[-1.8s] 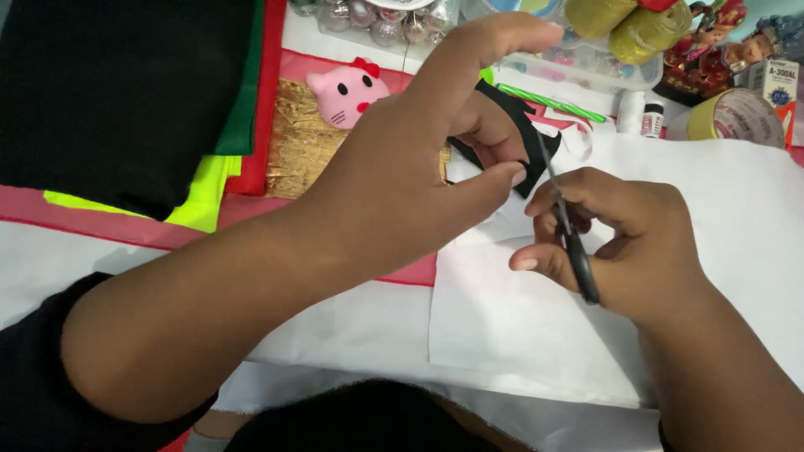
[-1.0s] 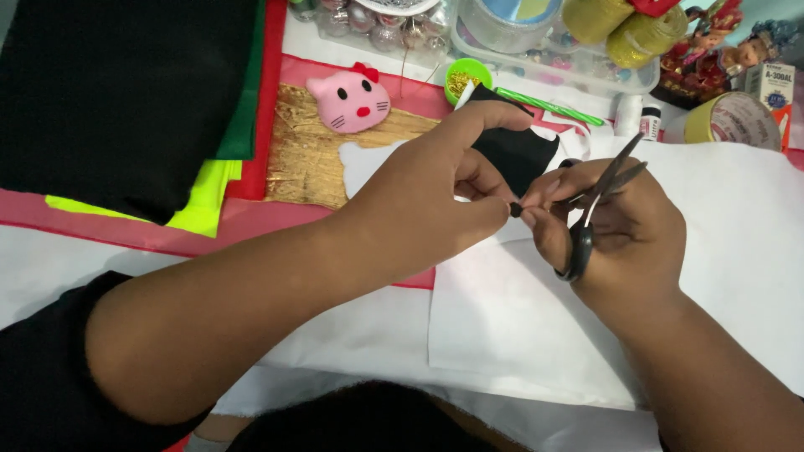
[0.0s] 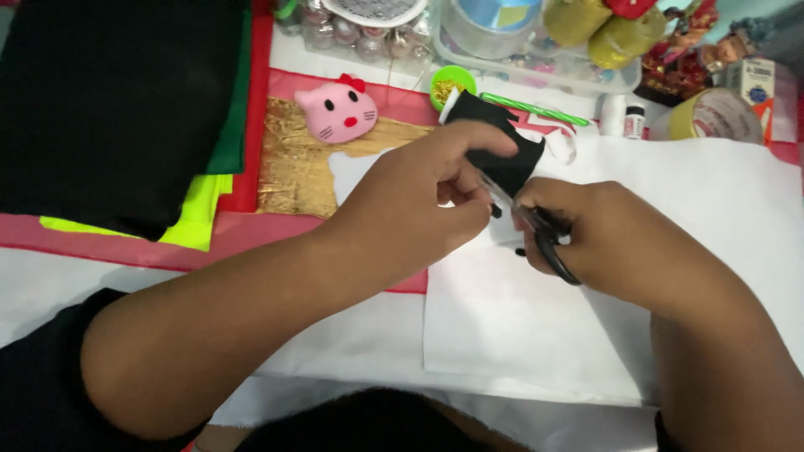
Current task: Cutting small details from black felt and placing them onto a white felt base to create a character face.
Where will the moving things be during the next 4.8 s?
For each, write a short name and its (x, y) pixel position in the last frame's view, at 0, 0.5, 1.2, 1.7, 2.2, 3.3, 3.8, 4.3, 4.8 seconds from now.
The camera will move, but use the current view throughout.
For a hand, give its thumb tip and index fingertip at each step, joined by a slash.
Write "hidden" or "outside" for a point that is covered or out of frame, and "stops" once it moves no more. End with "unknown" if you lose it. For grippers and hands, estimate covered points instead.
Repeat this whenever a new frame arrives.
black-handled scissors: (530, 223) (571, 176) (548, 191) (557, 193) (549, 196) (582, 199) (569, 228) (583, 208) (587, 203)
small black felt oval: (495, 211) (496, 213) (497, 209) (506, 212) (497, 216) (518, 203) (515, 214) (515, 200) hidden
left hand: (475, 206)/(512, 157) (483, 210)/(512, 143) (483, 206)/(508, 145) (490, 215)/(526, 159) (484, 219)/(521, 161) (507, 209)/(513, 212) (512, 197)/(507, 235) (509, 189)/(499, 210) (515, 206)/(506, 220)
right hand: (539, 248)/(526, 239) (536, 209)/(541, 179) (515, 221)/(518, 191) (521, 222)/(525, 192) (514, 221)/(523, 194) (521, 214)/(546, 191) (521, 220)/(540, 205) (526, 208)/(551, 183) (520, 220)/(549, 195)

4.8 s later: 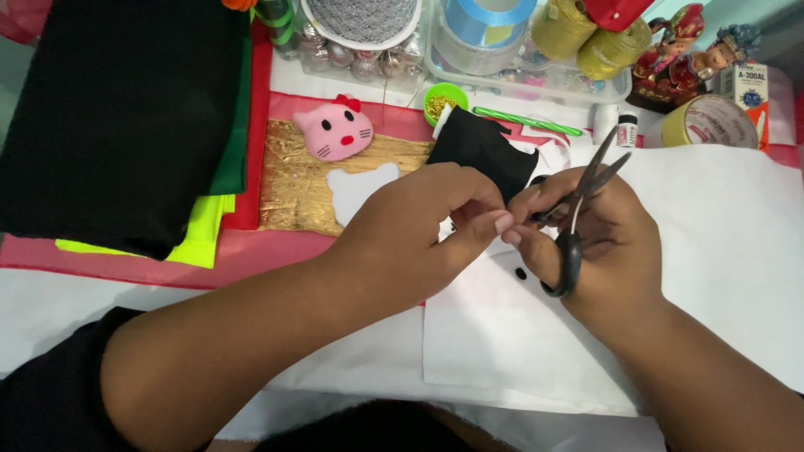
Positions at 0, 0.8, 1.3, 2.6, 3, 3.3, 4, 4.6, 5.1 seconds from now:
black-handled scissors: (574, 213) (534, 208) (503, 227) (500, 225) (509, 221) (497, 229) (509, 228) (502, 229) (526, 218)
small black felt oval: hidden hidden (487, 163) (487, 165) (483, 164) (485, 167) (483, 177) (480, 182) hidden
left hand: (503, 219)/(496, 232) (482, 174)/(483, 175) (479, 172)/(483, 168) (477, 174)/(476, 175) (475, 172)/(473, 174) (477, 173)/(478, 175) (471, 183)/(473, 197) (463, 188)/(468, 203) (472, 189)/(476, 201)
right hand: (510, 232)/(537, 206) (485, 237)/(500, 209) (464, 267)/(483, 233) (459, 255)/(482, 241) (470, 248)/(483, 232) (457, 263)/(475, 239) (469, 268)/(486, 238) (465, 267)/(482, 243) (482, 246)/(499, 224)

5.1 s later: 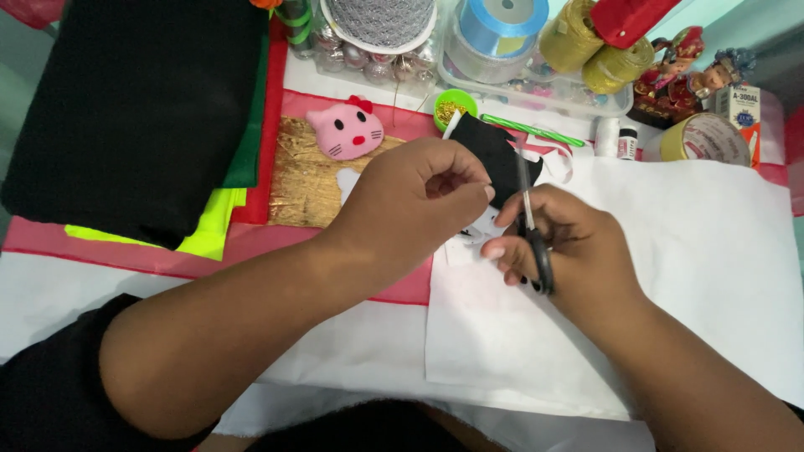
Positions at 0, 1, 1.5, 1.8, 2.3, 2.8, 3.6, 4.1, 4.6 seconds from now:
black-handled scissors: (530, 223) (520, 214) (560, 199) (577, 195) (564, 256) (579, 212) (528, 226) (518, 247) (517, 244)
small black felt oval: hidden hidden (503, 220) (510, 214) (514, 223) (513, 207) (512, 189) (518, 188) (520, 192)
left hand: (481, 192)/(484, 204) (480, 238)/(475, 230) (494, 233)/(494, 215) (490, 236)/(499, 210) (503, 213)/(507, 229) (501, 199)/(505, 202) (497, 185)/(494, 197) (506, 185)/(504, 196) (510, 190)/(505, 209)
right hand: (486, 249)/(504, 228) (485, 246)/(491, 214) (505, 220)/(521, 195) (516, 211)/(541, 189) (513, 252)/(533, 256) (516, 217)/(550, 195) (477, 250)/(490, 214) (492, 285)/(484, 239) (483, 286)/(488, 255)

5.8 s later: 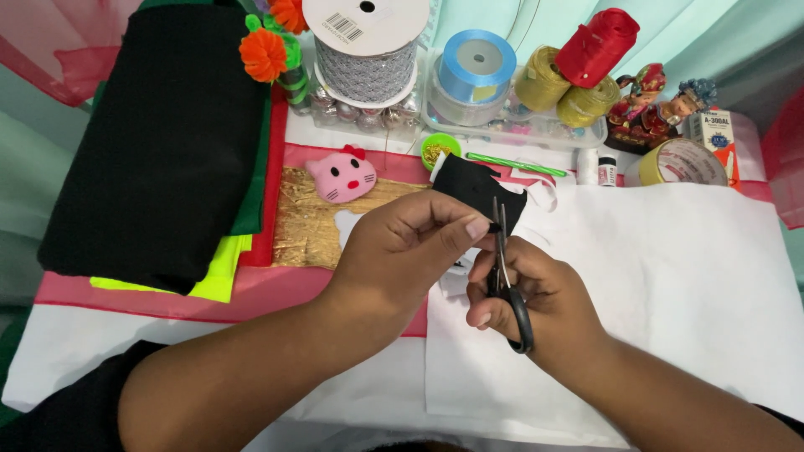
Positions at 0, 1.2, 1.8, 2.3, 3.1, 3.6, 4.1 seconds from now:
right hand: (472, 314)/(479, 282) (486, 316)/(490, 283) (488, 312)/(490, 287) (481, 313)/(489, 288) (484, 314)/(489, 288) (481, 312)/(488, 288) (504, 319)/(496, 286)

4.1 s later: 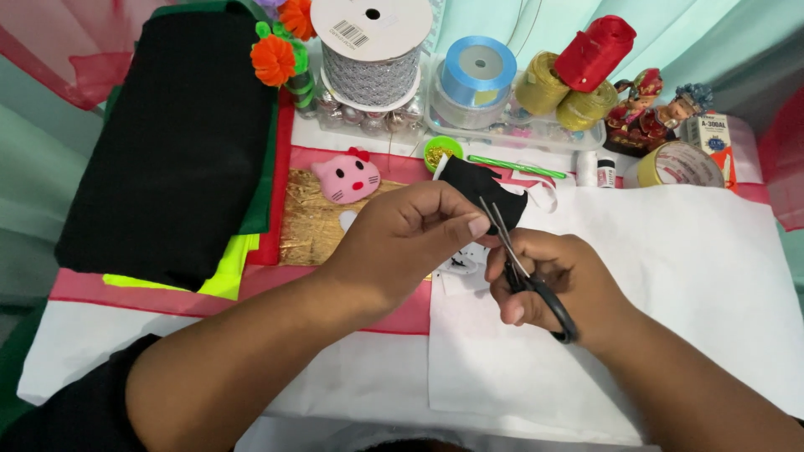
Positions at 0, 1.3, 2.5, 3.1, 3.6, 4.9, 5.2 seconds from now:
black-handled scissors: (518, 267) (526, 277) (528, 268) (566, 223) (572, 217) (522, 265) (511, 277)
left hand: (485, 221)/(477, 241) (490, 231)/(483, 248) (482, 224)/(480, 244) (482, 234)/(483, 247) (474, 224)/(474, 248) (410, 250)/(411, 268) (348, 220)/(337, 235)
right hand: (504, 314)/(497, 283) (505, 326)/(505, 293) (513, 318)/(505, 283) (508, 254)/(529, 227) (516, 247)/(539, 224) (540, 290)/(521, 269) (542, 296)/(509, 269)

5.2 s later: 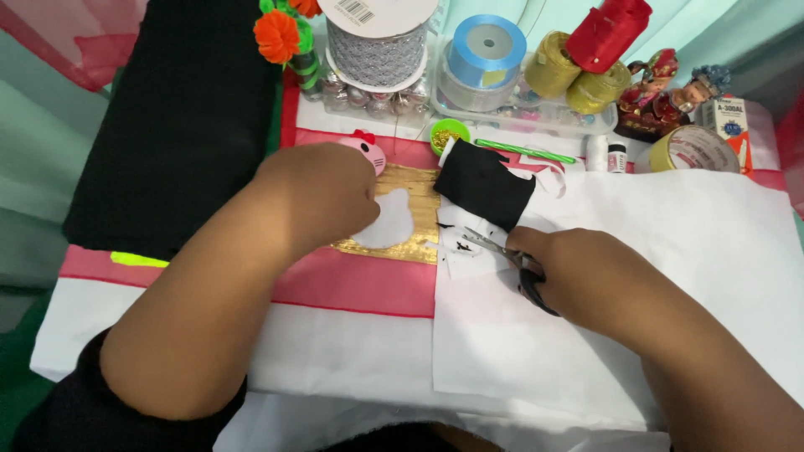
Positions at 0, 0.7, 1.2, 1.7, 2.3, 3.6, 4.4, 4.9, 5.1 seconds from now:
black-handled scissors: (518, 261) (524, 267) (426, 176) (398, 179) (472, 179) (567, 165) (551, 176) (539, 181) (526, 190)
left hand: (353, 202)/(342, 217) (352, 206)/(343, 208) (359, 226)/(355, 226) (351, 227)/(346, 231) (356, 235)/(354, 243) (354, 232)/(347, 224) (361, 228)/(359, 221) (348, 184)/(354, 190) (327, 223)/(368, 208)
right hand: (549, 280)/(515, 254) (530, 286)/(508, 247) (409, 204)/(417, 180) (379, 206)/(390, 186) (445, 201)/(459, 185) (519, 180)/(544, 175) (509, 195)/(530, 179) (507, 204)/(527, 183) (514, 213)/(521, 190)

